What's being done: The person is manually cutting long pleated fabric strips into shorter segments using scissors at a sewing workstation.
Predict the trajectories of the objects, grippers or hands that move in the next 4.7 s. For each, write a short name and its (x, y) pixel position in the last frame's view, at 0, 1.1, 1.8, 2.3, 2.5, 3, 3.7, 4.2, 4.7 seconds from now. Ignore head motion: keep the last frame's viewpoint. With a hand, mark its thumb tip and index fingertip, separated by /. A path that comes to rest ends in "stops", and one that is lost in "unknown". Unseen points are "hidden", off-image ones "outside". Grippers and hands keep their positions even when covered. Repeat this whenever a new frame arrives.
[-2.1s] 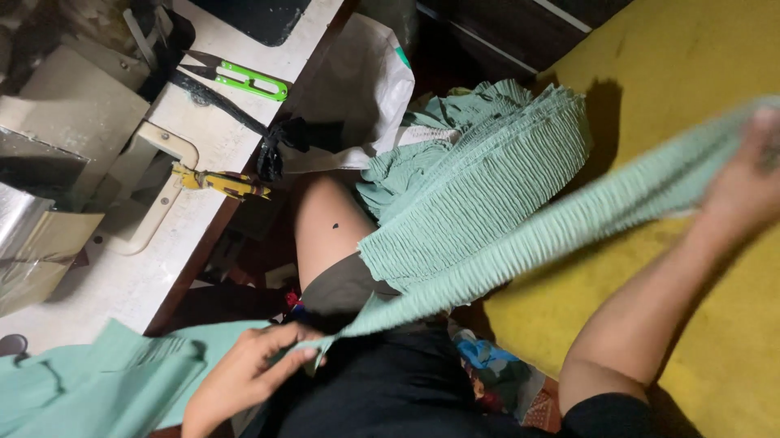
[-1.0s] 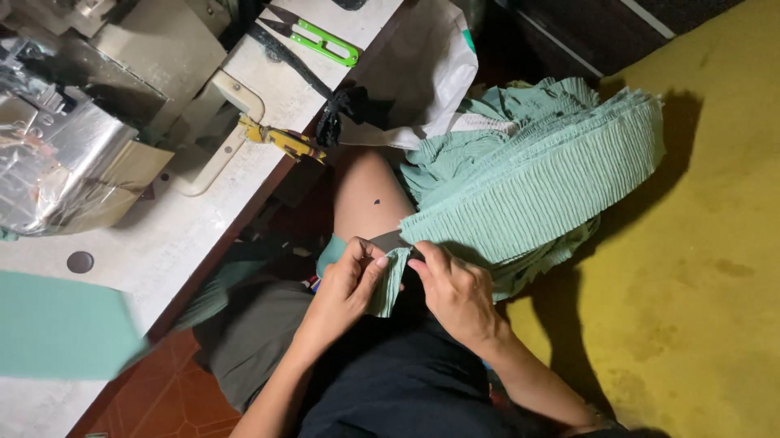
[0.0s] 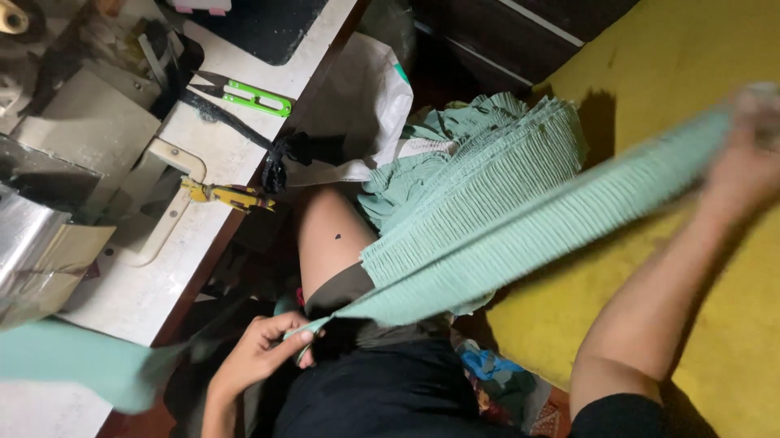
green-handled thread snips: hidden (381, 284) (713, 308) (702, 103) (605, 105) (402, 282) (421, 312) hidden hidden
mint pleated fabric strip: (305, 335) (349, 300) (518, 308) (516, 204) (480, 214) (488, 197) stops
mint pleated fabric strip: hidden hidden hidden (320, 320) (336, 300) (339, 299) (370, 324) (528, 304) (499, 253)
left hand: (311, 335)/(317, 342) (349, 301)/(351, 320) (335, 348)/(315, 352) (329, 320)/(324, 338) (341, 301)/(336, 319) (350, 297)/(347, 312) (375, 315)/(374, 339) (312, 331)/(295, 340) (309, 342)/(295, 365)

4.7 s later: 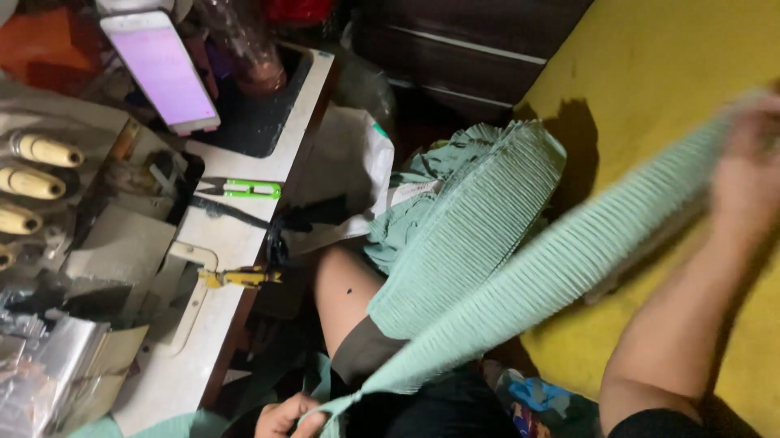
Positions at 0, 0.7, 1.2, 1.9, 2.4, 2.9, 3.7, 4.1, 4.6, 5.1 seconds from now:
green-handled thread snips: hidden (545, 118) (488, 235) (395, 329) (581, 303) (760, 126) (438, 309) (384, 326) (591, 296) (524, 298)
mint pleated fabric strip: (489, 282) (465, 243) (460, 239) (460, 239) (460, 239) (460, 239) hidden hidden hidden hidden
mint pleated fabric strip: (327, 411) (348, 368) (355, 374) (358, 381) (450, 344) (546, 251) (459, 240) stops
mint pleated fabric strip: hidden hidden hidden hidden hidden (315, 417) (341, 353) (338, 366) (442, 344) (556, 251)
left hand: (323, 406)/(314, 432) (341, 354)/(348, 357) (355, 343)/(356, 350) (358, 352)/(362, 359) (381, 407)/(385, 414) (329, 414)/(340, 420) (354, 349)/(354, 355) (351, 357)/(355, 367) (386, 413)/(372, 410) (322, 427)/outside

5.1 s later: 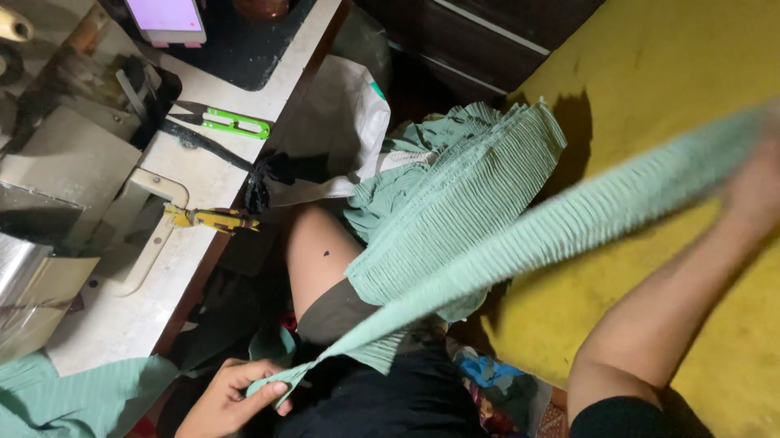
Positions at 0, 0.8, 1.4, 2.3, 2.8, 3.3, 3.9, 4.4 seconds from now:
green-handled thread snips: (514, 275) (434, 271) (394, 307) (735, 110) (652, 105) (575, 114) (566, 138) (357, 310)
mint pleated fabric strip: (536, 237) (447, 217) (447, 217) (447, 217) hidden hidden hidden hidden
mint pleated fabric strip: (278, 382) (319, 313) (337, 330) (511, 249) (484, 215) (467, 222) (446, 224) (446, 224)
mint pleated fabric strip: hidden hidden hidden (307, 382) (316, 382) (323, 345) (324, 328) (322, 339)
left hand: (289, 382)/(291, 404) (321, 317)/(317, 315) (326, 331)/(334, 334) (312, 392)/(322, 396) (321, 379)/(342, 375) (327, 345)/(328, 358) (326, 325)/(325, 329) (328, 332)/(327, 329)
right hand: (747, 100)/(749, 99) (423, 265)/(428, 241) (360, 320)/(360, 282) (720, 88)/(732, 94) (621, 99)/(635, 84) (552, 114)/(565, 115) (542, 147)/(564, 136) (354, 321)/(355, 298)

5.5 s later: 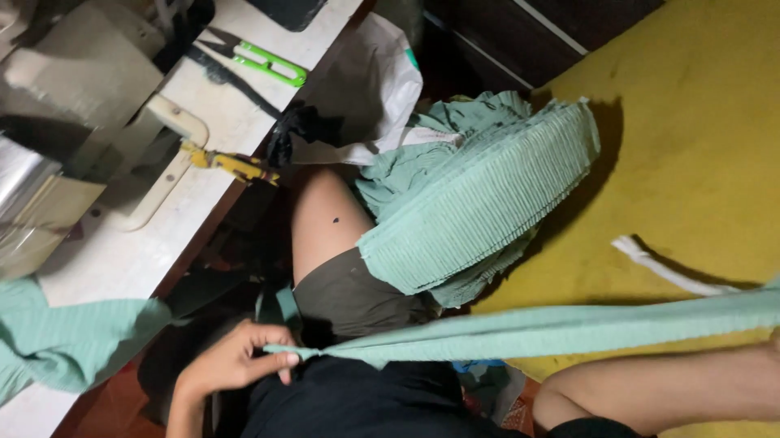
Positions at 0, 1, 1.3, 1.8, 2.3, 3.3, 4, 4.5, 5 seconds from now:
green-handled thread snips: hidden (653, 120) (611, 121) (417, 281) (407, 276) hidden (632, 126) (632, 117) (604, 182)
mint pleated fabric strip: hidden (480, 213) (468, 215) (493, 204) (493, 204) (493, 204) hidden hidden hidden
mint pleated fabric strip: (286, 350) (317, 297) (335, 292) (345, 284) (357, 283) (561, 256) (480, 220) (480, 215) (490, 215)
mint pleated fabric strip: hidden hidden hidden hidden hidden (320, 351) (352, 292) stops
left hand: (298, 361)/(287, 373) (328, 292)/(332, 309) (339, 288)/(346, 278) (350, 283)/(349, 282) (355, 292)/(356, 290) (312, 353)/(324, 358) (337, 295)/(351, 284) (344, 296)/(345, 297) (342, 285)/(341, 282)

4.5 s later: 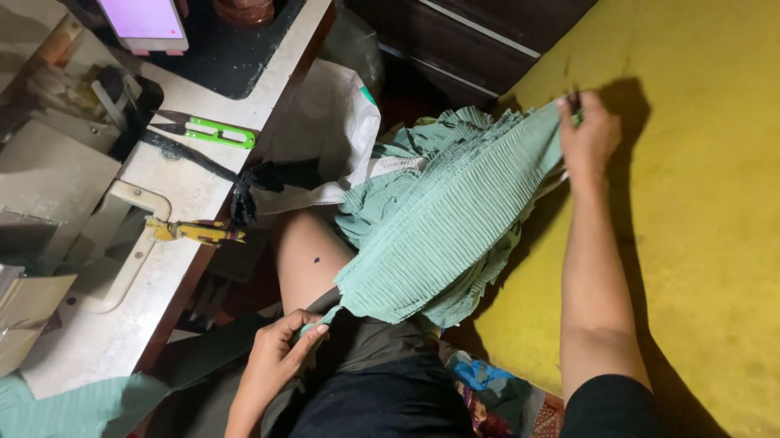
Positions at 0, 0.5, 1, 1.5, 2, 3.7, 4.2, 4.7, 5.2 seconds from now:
green-handled thread snips: (575, 107) (542, 176) (358, 302) (490, 309) hidden (381, 316) (688, 308) (636, 192) (601, 114)
mint pleated fabric strip: (317, 325) (307, 325) (294, 347) (364, 357) hidden (435, 234) (435, 234) (435, 234) hidden
mint pleated fabric strip: hidden hidden hidden hidden (279, 403) (340, 326) (487, 337) (471, 278) (456, 224)
mint pleated fabric strip: hidden hidden hidden hidden hidden hidden hidden (252, 418) (311, 345)
left hand: (322, 328)/(324, 328) (314, 317)/(315, 314) (319, 331)/(317, 327) (356, 381)/(351, 346) (272, 414)/(264, 419) (326, 354)/(315, 352) (338, 391)/(324, 377) (274, 419)/(272, 416) (318, 322)/(315, 331)
right hand: (560, 102)/(566, 102) (530, 171)/(535, 179) (358, 315)/(359, 295) (454, 310)/(448, 312) unknown

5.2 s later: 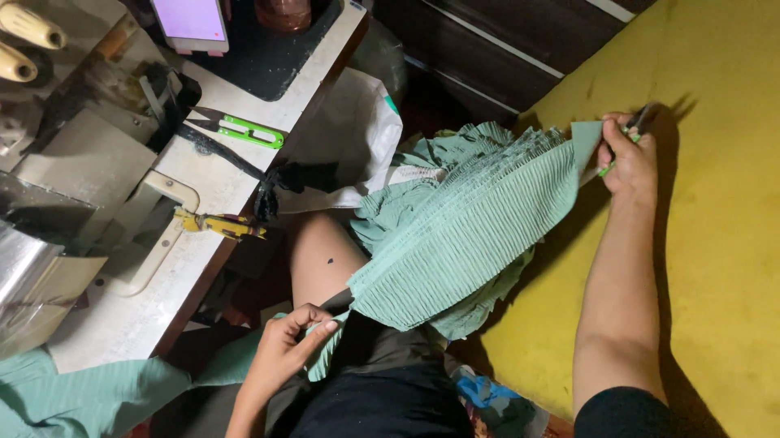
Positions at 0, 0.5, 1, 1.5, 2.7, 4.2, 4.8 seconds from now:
green-handled thread snips: (628, 137) (617, 144) (448, 283) (362, 319) hidden (393, 328) (406, 341)
mint pleated fabric strip: (323, 347) (333, 347) (335, 341) (339, 348) (543, 320) (467, 241) (467, 241)
mint pleated fabric strip: (97, 399) (97, 399) (97, 399) (97, 399) (187, 404) (328, 342) (359, 371)
left hand: (332, 325)/(328, 333) (341, 326)/(342, 331) (335, 318)/(335, 318) (336, 326)/(332, 340) outside/(286, 430) (352, 334)/(340, 324) (368, 360)/(364, 315)
right hand: (607, 120)/(611, 120) (631, 113)/(617, 122) (449, 287)/(452, 263) (366, 329)/(368, 310) (746, 168)/(734, 169) (371, 337)/(374, 302) (379, 348)/(379, 342)

